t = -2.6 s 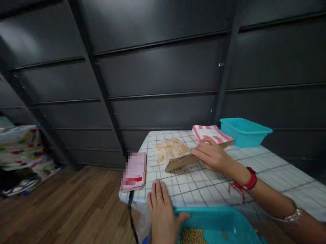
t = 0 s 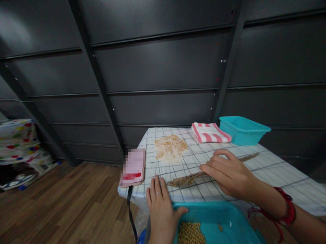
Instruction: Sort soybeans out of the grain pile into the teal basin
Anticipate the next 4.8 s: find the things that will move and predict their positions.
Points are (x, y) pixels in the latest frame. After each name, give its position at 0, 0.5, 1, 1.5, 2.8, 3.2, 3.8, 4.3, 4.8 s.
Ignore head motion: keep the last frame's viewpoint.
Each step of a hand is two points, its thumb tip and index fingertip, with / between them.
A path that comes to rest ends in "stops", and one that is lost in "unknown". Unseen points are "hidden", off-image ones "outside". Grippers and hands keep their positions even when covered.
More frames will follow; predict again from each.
brown cardboard piece: (203, 175) (217, 189) (216, 177) (217, 171) (218, 167) (230, 185) (217, 160) (197, 146) (200, 141)
right hand: (214, 170)/(201, 172) (224, 190)/(213, 190) (228, 171)/(213, 171) (228, 165)/(213, 162) (229, 160)/(214, 157) (247, 179)/(229, 179) (226, 152)/(214, 150) (197, 140)/(192, 138) (204, 137)/(198, 135)

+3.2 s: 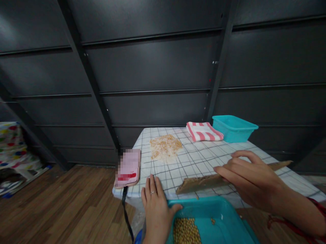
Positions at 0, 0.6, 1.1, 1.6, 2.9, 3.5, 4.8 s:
brown cardboard piece: (217, 180) (207, 157) (189, 145) (192, 140) (186, 142) (192, 143) (204, 149)
right hand: (232, 173)/(216, 174) (215, 150)/(204, 148) (189, 139)/(185, 137) (196, 136)/(190, 134) (197, 140)/(188, 139) (201, 141)/(190, 139) (210, 142)/(200, 141)

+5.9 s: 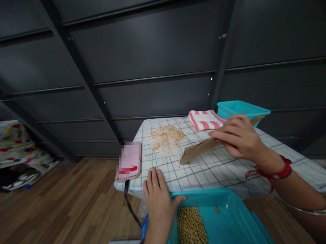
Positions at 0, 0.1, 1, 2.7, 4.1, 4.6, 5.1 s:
brown cardboard piece: (211, 144) (209, 143) (200, 150) hidden (188, 131) (188, 127) (181, 132)
right hand: (219, 137)/(207, 136) (217, 137)/(206, 135) (210, 144)/(197, 147) unknown

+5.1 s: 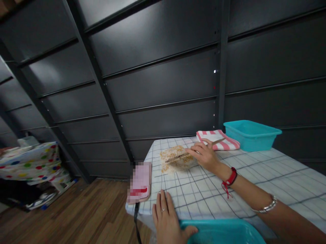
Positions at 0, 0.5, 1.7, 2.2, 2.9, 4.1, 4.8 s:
brown cardboard piece: (184, 155) (173, 162) (176, 158) (179, 161) (178, 159) (177, 157) (178, 162)
right hand: (193, 150)/(186, 151) (179, 160)/(174, 162) (189, 154)/(180, 158) (193, 153)/(183, 158) (190, 153)/(183, 157) (184, 156)/(179, 159) (191, 157)/(182, 159)

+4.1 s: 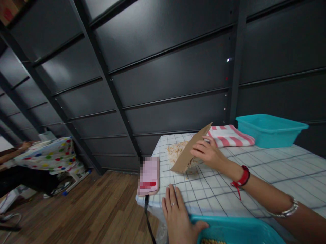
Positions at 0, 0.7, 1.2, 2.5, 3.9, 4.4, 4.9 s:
brown cardboard piece: (188, 152) (190, 157) (190, 158) (200, 164) (221, 195) (228, 205) (208, 162)
left hand: (205, 224)/(177, 189) (203, 223)/(177, 188) (203, 222)/(176, 188) (195, 221)/(174, 189) stops
right hand: (196, 151)/(191, 154) (204, 152)/(194, 154) (208, 152)/(194, 155) (216, 157)/(201, 159) (241, 188)/(232, 200) (252, 193)/(244, 210) (215, 155)/(207, 155)

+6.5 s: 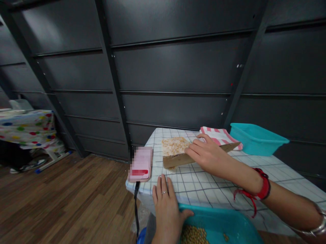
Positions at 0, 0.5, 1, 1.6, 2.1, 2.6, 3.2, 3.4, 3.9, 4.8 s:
brown cardboard piece: (187, 159) (200, 166) (209, 173) (212, 173) (212, 175) (216, 182) (227, 179) (222, 175) (209, 169) (203, 181)
left hand: (185, 210)/(169, 179) (186, 208)/(169, 178) (188, 208)/(169, 178) (187, 209)/(169, 179) (187, 208)/(169, 178) (186, 207)/(169, 178) (186, 207)/(169, 178) (186, 208)/(169, 178) (186, 208)/(168, 176) (185, 210)/(162, 176)
right hand: (191, 152)/(189, 154) (206, 159)/(201, 162) (223, 168)/(213, 171) (224, 169)/(214, 170) (225, 172)/(215, 174) (233, 177)/(221, 183) (247, 171)/(234, 179) (240, 167)/(226, 173) (220, 165)/(212, 167) (214, 184)/(206, 183)

